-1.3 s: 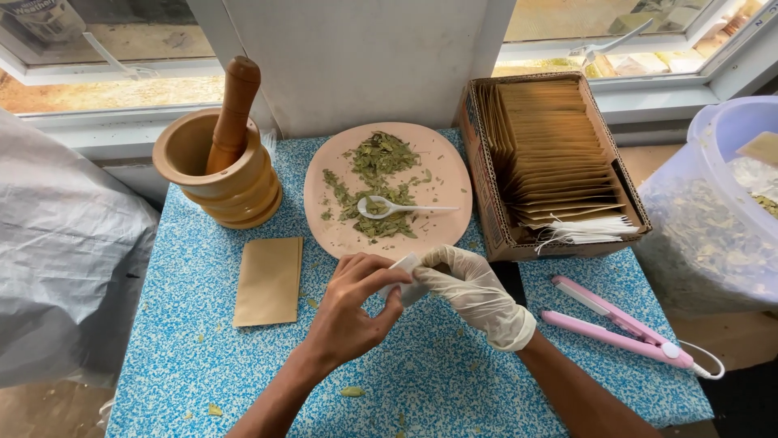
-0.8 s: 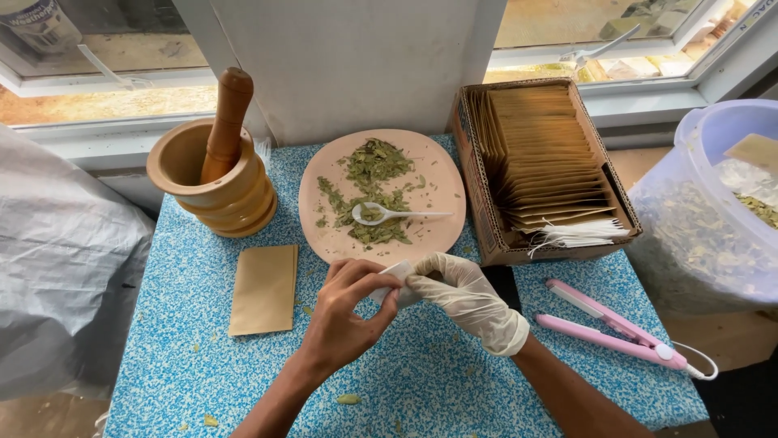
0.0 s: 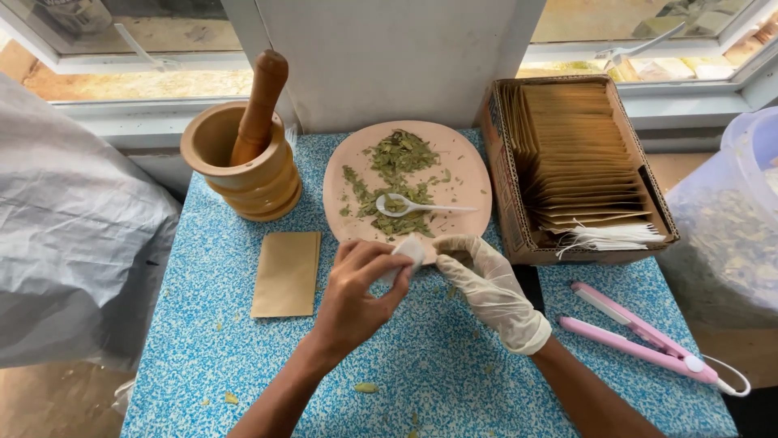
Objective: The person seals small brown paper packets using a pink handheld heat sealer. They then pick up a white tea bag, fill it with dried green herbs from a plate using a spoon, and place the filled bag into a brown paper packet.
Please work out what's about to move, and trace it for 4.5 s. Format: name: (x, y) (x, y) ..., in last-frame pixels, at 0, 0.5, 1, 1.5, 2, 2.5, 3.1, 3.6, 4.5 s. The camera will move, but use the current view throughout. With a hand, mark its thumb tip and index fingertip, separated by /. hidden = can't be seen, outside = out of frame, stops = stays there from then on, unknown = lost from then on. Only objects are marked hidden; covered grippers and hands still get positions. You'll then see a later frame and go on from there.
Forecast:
white tea bag: (410, 254) (302, 217) (282, 215) (275, 213) (286, 220) (385, 259) (387, 240) (392, 256) (397, 262)
brown paper packet: (286, 275) (286, 275) (286, 275) (293, 277) (352, 256) (421, 307) (431, 287) (418, 305) (415, 298)
left hand: (404, 271)/(411, 266) (304, 227)/(308, 228) (288, 225)/(289, 220) (281, 223)/(282, 218) (301, 225)/(298, 228) (398, 285)/(389, 269) (400, 261)/(390, 249) (402, 280)/(396, 272) (404, 281)/(399, 277)
right hand: (432, 257)/(432, 247) (336, 257)/(338, 234) (297, 265)/(306, 231) (301, 239)/(314, 233) (377, 218)/(386, 214) (431, 276)/(427, 268) (440, 261)/(442, 258) (432, 277)/(434, 273) (432, 280)/(430, 266)

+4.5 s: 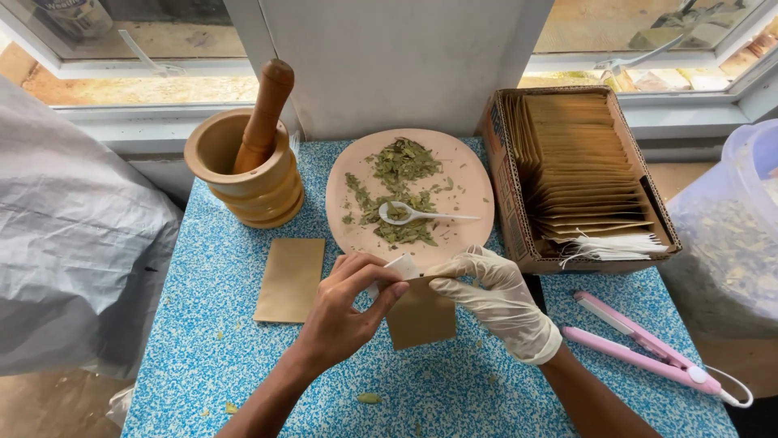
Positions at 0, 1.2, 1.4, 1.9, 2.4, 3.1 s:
left hand: (406, 290)/(401, 286) (410, 298)/(404, 293) (410, 300)/(404, 293) (410, 301)/(409, 290) (413, 307)/(407, 294) (415, 310)/(407, 298)
right hand: (434, 288)/(431, 274) (429, 295)/(425, 282) (428, 297)/(424, 283) (429, 301)/(424, 285) (427, 302)/(423, 289) (425, 291)/(418, 284)

